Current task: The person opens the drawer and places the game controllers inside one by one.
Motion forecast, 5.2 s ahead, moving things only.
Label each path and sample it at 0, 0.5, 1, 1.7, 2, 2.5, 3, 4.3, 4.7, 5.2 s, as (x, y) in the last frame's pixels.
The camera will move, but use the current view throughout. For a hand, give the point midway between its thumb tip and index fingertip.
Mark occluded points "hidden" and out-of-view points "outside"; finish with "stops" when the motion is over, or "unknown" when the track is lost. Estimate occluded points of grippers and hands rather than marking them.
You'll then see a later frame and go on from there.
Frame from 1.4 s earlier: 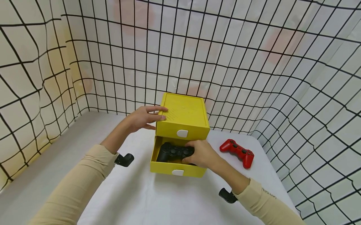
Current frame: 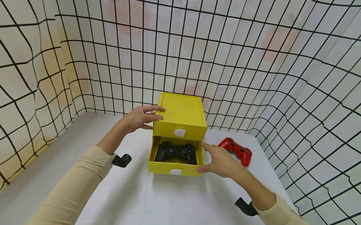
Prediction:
yellow drawer with white handle: (176, 166) (176, 166) (176, 165) (177, 162) (177, 161) (177, 157) (176, 150) (177, 146) stops
right hand: (200, 155) (201, 153) (201, 153) (202, 151) (202, 151) (201, 149) (200, 144) stops

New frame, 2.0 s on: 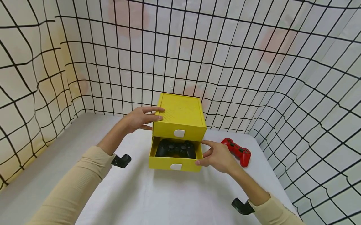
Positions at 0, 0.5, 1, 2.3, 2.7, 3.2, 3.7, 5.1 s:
yellow drawer with white handle: (176, 161) (176, 157) (176, 151) (176, 146) stops
right hand: (201, 151) (200, 149) (200, 144) (199, 142) (199, 143) (199, 142) (199, 143) (179, 157)

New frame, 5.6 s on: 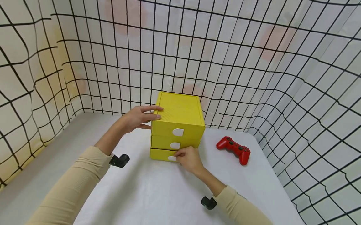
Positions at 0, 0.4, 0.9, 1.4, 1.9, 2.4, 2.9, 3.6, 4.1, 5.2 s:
yellow drawer with white handle: (172, 156) (172, 159) (172, 166) (172, 173) stops
right hand: (178, 157) (179, 162) (180, 172) (181, 182) (180, 186) (194, 163) (226, 141) (247, 142) (244, 147) (240, 150)

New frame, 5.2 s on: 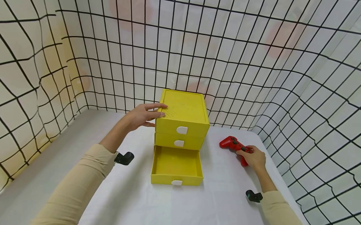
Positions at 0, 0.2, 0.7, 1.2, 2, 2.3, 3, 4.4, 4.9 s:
red game controller: (237, 147) (238, 146) (240, 142) (236, 143) (220, 153) (208, 154) (195, 156) (179, 160) (178, 162)
right hand: (244, 149) (245, 149) (247, 143) (242, 143) (224, 154) (213, 155) (201, 156) (184, 162) (184, 164)

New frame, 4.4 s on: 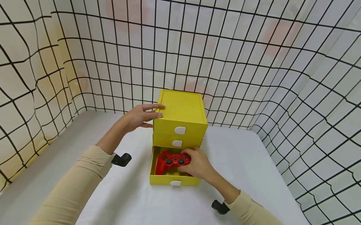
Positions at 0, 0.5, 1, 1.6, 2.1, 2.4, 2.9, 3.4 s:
yellow drawer with white handle: (175, 178) (175, 178) (175, 178) (176, 178) (176, 174) (175, 170) (176, 163) (176, 159)
right hand: (182, 162) (183, 165) (186, 162) (196, 167) (196, 162) (196, 159) (196, 155) (196, 154)

